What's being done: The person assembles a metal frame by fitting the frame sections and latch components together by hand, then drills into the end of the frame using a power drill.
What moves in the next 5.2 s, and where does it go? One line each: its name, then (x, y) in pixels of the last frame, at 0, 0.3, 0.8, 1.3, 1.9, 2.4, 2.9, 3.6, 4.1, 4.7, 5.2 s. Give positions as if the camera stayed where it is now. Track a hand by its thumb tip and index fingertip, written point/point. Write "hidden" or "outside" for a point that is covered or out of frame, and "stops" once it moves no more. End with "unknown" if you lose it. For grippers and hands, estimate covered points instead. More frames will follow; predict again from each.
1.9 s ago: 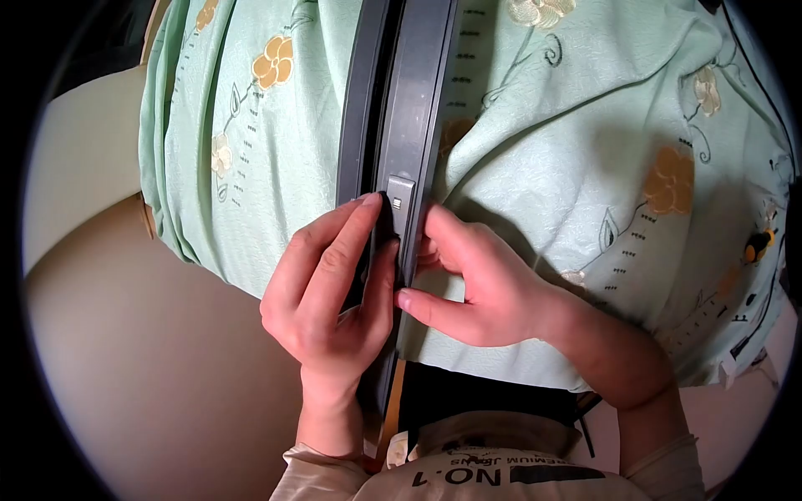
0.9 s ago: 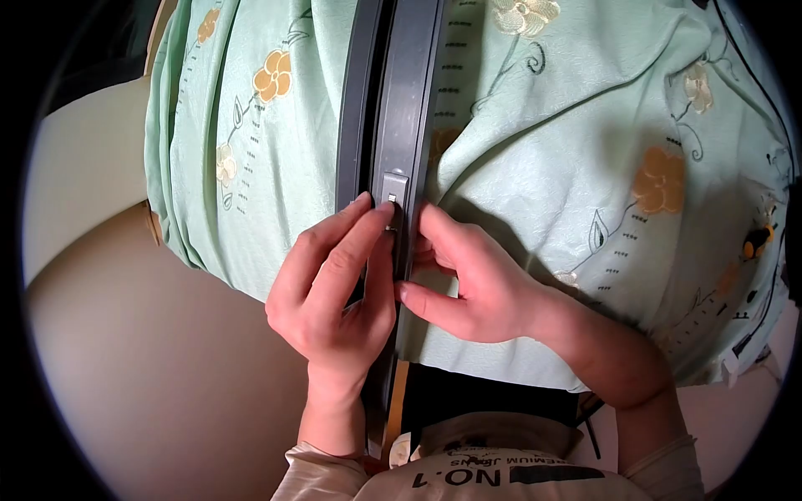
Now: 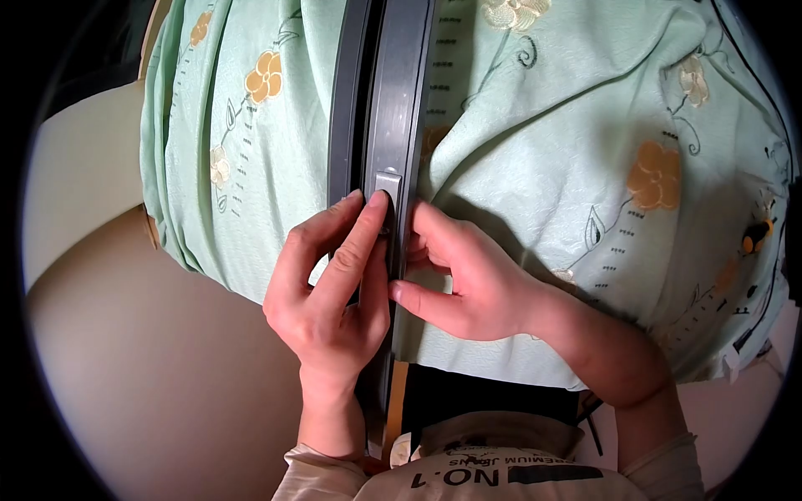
left hand: (366, 239)/(379, 195) (367, 243)/(380, 203) (366, 240)/(377, 205) (367, 243)/(378, 206) (362, 251)/(371, 206) (364, 248)/(373, 203) (366, 249)/(375, 205) (354, 258)/(366, 206) (369, 249)/(375, 204) (356, 258)/(367, 204) (366, 259)/(369, 207)
right hand: (396, 293)/(371, 223) (390, 292)/(385, 237) (396, 296)/(369, 220) (395, 297)/(370, 221) (396, 297)/(370, 223) (397, 295)/(371, 222) (397, 296)/(370, 221) (397, 297)/(370, 223) (397, 292)/(385, 235) (398, 296)/(372, 222) (395, 288)/(394, 248)

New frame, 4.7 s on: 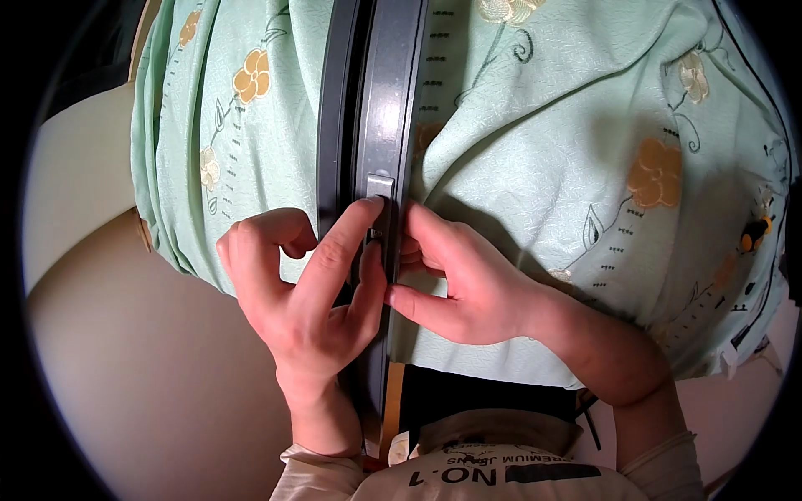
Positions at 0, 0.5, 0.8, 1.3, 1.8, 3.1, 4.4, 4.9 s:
gray recessed sliding latch: (378, 227) (377, 228) (375, 230) (374, 230) (375, 226) (376, 202) (375, 220) (376, 228)
left hand: (346, 261)/(356, 207) (357, 263)/(358, 210) (373, 264)/(359, 215) (362, 253)/(345, 198) (358, 238)/(359, 204) (356, 235)/(364, 211) (359, 249)/(350, 224) (347, 256)/(355, 210)
right hand: (391, 300)/(363, 224) (388, 292)/(385, 251) (388, 291)/(382, 247) (386, 294)/(371, 242) (386, 294)/(379, 242) (386, 293)/(392, 248) (389, 300)/(361, 230) (389, 292)/(376, 239)

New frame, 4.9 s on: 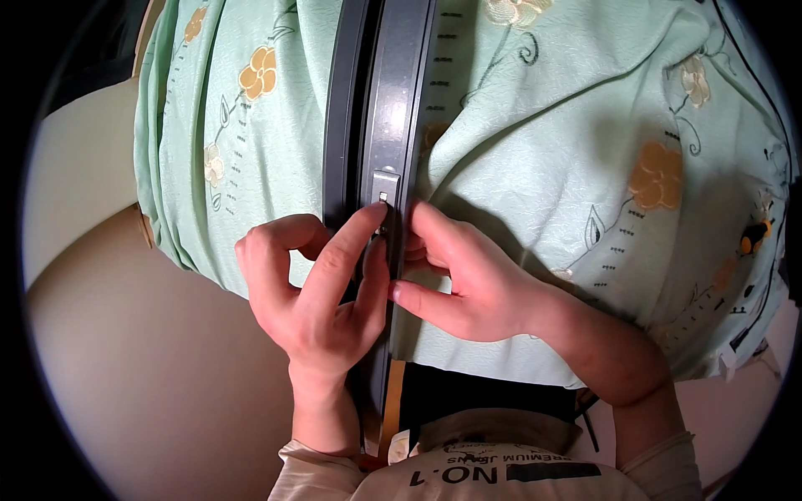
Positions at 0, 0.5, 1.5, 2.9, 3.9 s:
gray recessed sliding latch: (382, 225) (381, 224) (379, 222) (385, 205) (382, 226)
left hand: (352, 253)/(362, 207) (349, 253)/(348, 208) (362, 238)/(357, 201) stops
right hand: (394, 289)/(381, 236) (393, 291)/(376, 227) (390, 290)/(387, 240) (391, 290)/(393, 246) (392, 289)/(394, 246)

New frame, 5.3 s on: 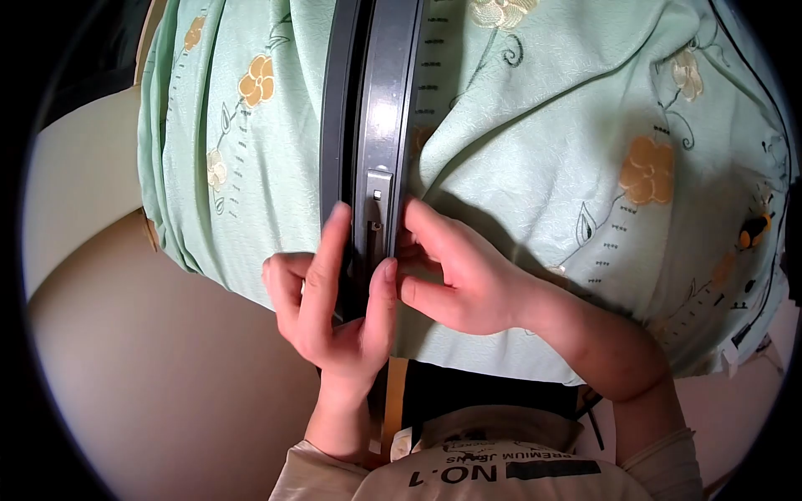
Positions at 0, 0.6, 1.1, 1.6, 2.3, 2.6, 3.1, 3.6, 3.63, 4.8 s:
long dark gray metal frame section: (377, 140) (376, 142) (380, 139) (405, 150) (405, 162) (402, 163) (402, 164) (401, 164) (401, 163) (418, 163)
gray recessed sliding latch: (376, 225) (378, 227) (396, 216) (416, 239) (423, 248) (421, 248) (420, 250) (419, 255) (419, 255) (421, 247)
left hand: (386, 263)/(354, 213) (386, 266)/(362, 198) (408, 302)/(370, 258) (411, 323)/(406, 298) (420, 320)/(413, 301) (419, 321)/(413, 302) (418, 321)/(413, 302) (418, 323)/(412, 303) (418, 323)/(412, 302) (406, 251)/(380, 236)
right hand: (391, 276)/(388, 244) (389, 277)/(386, 245) (390, 232)/(383, 211) (415, 216)/(392, 179) (426, 218)/(393, 176) (427, 211)/(389, 172) (421, 219)/(393, 177) (424, 229)/(389, 173) (423, 229)/(389, 172) (422, 227)/(398, 178)

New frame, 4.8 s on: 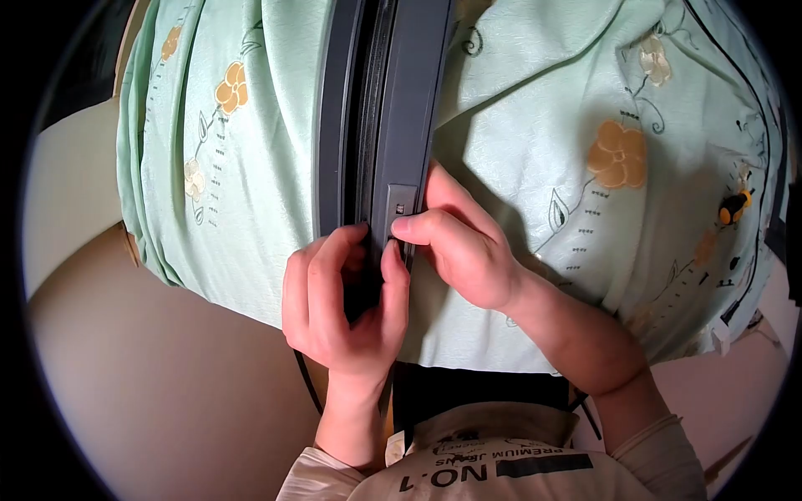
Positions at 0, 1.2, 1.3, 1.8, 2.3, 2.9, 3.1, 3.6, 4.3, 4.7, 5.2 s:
long dark gray metal frame section: (388, 157) (374, 157) (370, 154) (337, 170) (336, 177) (337, 175) (334, 177) (336, 178) (329, 161) (317, 180) (308, 207)
gray recessed sliding latch: (395, 239) (371, 237) (365, 236) (327, 232) (327, 233) (330, 227) (327, 228) hidden hidden hidden hidden
left hand: (381, 244)/(354, 230) (359, 247)/(339, 212) (357, 244)/(338, 211) (324, 243)/(314, 206) (323, 243)/(312, 198) (325, 235)/(317, 194) (322, 236)/(316, 197) (324, 234)/(318, 202) (339, 329)/(311, 298) (318, 322)/(312, 301) (306, 318)/(312, 298)
right hand: (395, 219)/(370, 173) (392, 229)/(388, 219) (392, 230)/(387, 219) (362, 272)/(353, 224) (345, 284)/(358, 227) (349, 279)/(347, 210) (347, 277)/(345, 208) (345, 285)/(347, 235) (345, 275)/(348, 213) (340, 258)/(345, 251) (324, 246)/(338, 251)

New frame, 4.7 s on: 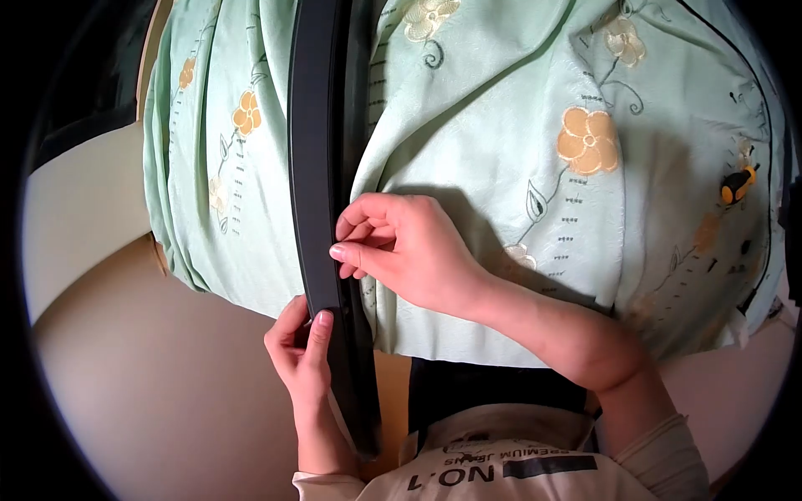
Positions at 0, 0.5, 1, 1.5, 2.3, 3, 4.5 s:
long dark gray metal frame section: (320, 188) (313, 211) (305, 267) (312, 287) (322, 304) (298, 219) (315, 109)
left hand: (324, 311)/(320, 294) (314, 308)/(322, 292) (298, 296)/(323, 282) (296, 297)/(325, 283) (298, 278)/(323, 270) (301, 276)/(325, 267) (304, 281)/(326, 276)
right hand: (337, 250)/(342, 245) (324, 241)/(336, 245) (315, 240)/(328, 259) (300, 242)/(313, 255) (289, 234)/(307, 236) (309, 230)/(317, 234) (292, 197)/(304, 200)

